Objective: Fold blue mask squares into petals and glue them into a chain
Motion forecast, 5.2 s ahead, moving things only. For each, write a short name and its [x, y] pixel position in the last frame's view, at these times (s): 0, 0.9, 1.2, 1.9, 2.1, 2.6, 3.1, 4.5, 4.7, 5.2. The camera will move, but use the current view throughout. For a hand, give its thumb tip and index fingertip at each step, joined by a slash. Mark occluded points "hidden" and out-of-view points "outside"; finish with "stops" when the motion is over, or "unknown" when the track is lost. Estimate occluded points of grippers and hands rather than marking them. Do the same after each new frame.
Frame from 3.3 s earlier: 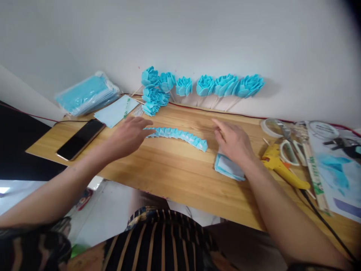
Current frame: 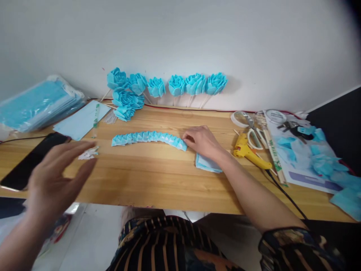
blue folded petal chain: [150, 136] [150, 136] [150, 136] [174, 133] [165, 135] [176, 133] [164, 140] [159, 139] [160, 140] [164, 138]
left hand: [92, 162]/[94, 143] [181, 134]/[179, 138] [184, 136]/[183, 139] [184, 122]/[180, 127] [183, 117]/[183, 126] [183, 131]/[182, 132] [184, 129]/[181, 130] [181, 126]/[176, 128] [183, 127]/[178, 129] [182, 125]/[186, 129]
right hand: [186, 139]/[184, 142] [190, 138]/[184, 132] [188, 134]/[184, 128] [185, 133]/[186, 114] [186, 134]/[186, 115] [188, 136]/[184, 117] [187, 134]/[185, 115] [281, 95]/[301, 77] [212, 114]/[213, 99] [191, 132]/[188, 116]

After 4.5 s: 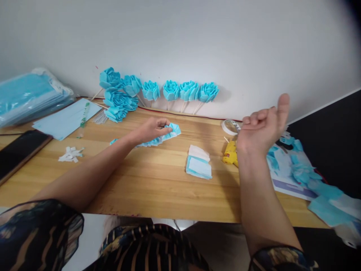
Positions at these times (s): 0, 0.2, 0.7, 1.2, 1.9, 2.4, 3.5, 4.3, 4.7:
blue folded petal chain: [150, 142] [151, 143] [156, 141] [152, 141] [154, 139] [148, 126] [137, 136] stops
left hand: [173, 130]/[168, 132] [174, 131]/[170, 133] [174, 130]/[177, 133] unknown
right hand: [265, 107]/[281, 93] [203, 120]/[204, 106] [183, 137]/[180, 121] [186, 135]/[184, 121] [188, 134]/[185, 121] [190, 131]/[188, 118] [195, 137]/[182, 133] [233, 195]/[218, 178] [191, 139]/[189, 139]

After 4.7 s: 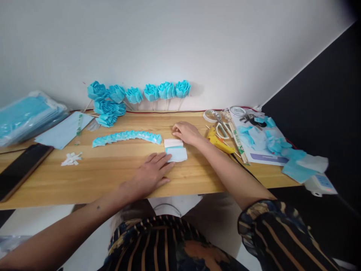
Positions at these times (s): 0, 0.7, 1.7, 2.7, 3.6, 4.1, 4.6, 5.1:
left hand: [169, 178]/[174, 164] [175, 225]/[185, 215] [144, 219]/[158, 205] [165, 201]/[171, 184] [172, 245]/[189, 229] [149, 127]/[150, 131] [153, 130]/[156, 131] [153, 127]/[153, 131]
right hand: [175, 131]/[174, 131] [176, 215]/[177, 215] [190, 148]/[181, 139] [179, 132]/[174, 120] [190, 125]/[184, 122] [162, 132]/[159, 131] [161, 133]/[159, 134] [156, 135]/[153, 122]

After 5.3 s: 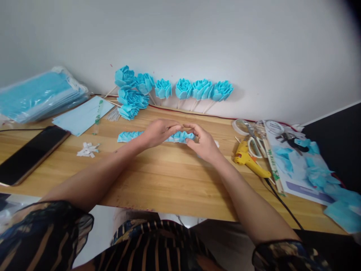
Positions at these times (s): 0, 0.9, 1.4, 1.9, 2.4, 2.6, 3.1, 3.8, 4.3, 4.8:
blue folded petal chain: [168, 139] [164, 137] [164, 132] [171, 133] [171, 133] [171, 133] [143, 134] [165, 139] [169, 139] [163, 139]
left hand: [181, 128]/[180, 134] [173, 129]/[176, 122] [157, 126]/[167, 118] [156, 118]/[165, 116] [169, 127]/[173, 126] [173, 127]/[177, 124] [179, 135]/[178, 137] [174, 130]/[180, 125] [177, 133]/[185, 125] [169, 133]/[177, 125]
right hand: [187, 140]/[183, 127] [188, 137]/[185, 123] [190, 135]/[185, 124] [195, 130]/[188, 120] [190, 136]/[187, 134] [190, 136]/[186, 136] [189, 134]/[184, 132] [187, 138]/[183, 124] [182, 141]/[180, 123] [185, 137]/[180, 134]

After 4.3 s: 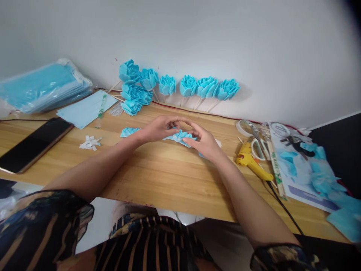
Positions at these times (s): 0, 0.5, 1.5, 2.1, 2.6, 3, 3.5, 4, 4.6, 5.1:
blue folded petal chain: [171, 136] [165, 136] [172, 130] [176, 130] [177, 119] [179, 123] [184, 129] [185, 131] [186, 135] [182, 122]
left hand: [180, 131]/[188, 122] [171, 130]/[180, 123] unknown
right hand: [184, 138]/[183, 121] [188, 135]/[183, 131] [189, 133]/[185, 130] [166, 130]/[164, 111] [173, 122]/[174, 123] [173, 123]/[171, 120] [178, 117]/[176, 113] [186, 110]/[179, 111] [182, 112]/[181, 114] [200, 104]/[188, 94]

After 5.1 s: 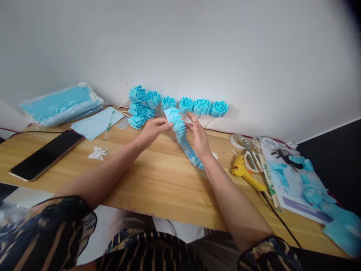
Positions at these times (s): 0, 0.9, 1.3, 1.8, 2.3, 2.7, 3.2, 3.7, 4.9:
blue folded petal chain: [181, 135] [176, 128] [178, 129] [171, 151] [171, 151] [167, 149] [156, 141] stops
left hand: [175, 124]/[171, 130] [169, 119]/[166, 123] [170, 117]/[171, 118] [140, 134]/[139, 130] [164, 158]/[170, 156] [162, 149]/[166, 146] [172, 154]/[176, 158] [171, 157]/[175, 160] [205, 173]/[204, 173]
right hand: [196, 121]/[186, 113] [178, 132]/[177, 135] [179, 133]/[178, 137] [174, 135]/[167, 136] [188, 139]/[182, 130] [185, 166]/[180, 148] [196, 153]/[186, 142] [194, 157]/[182, 141] [212, 149]/[214, 150]

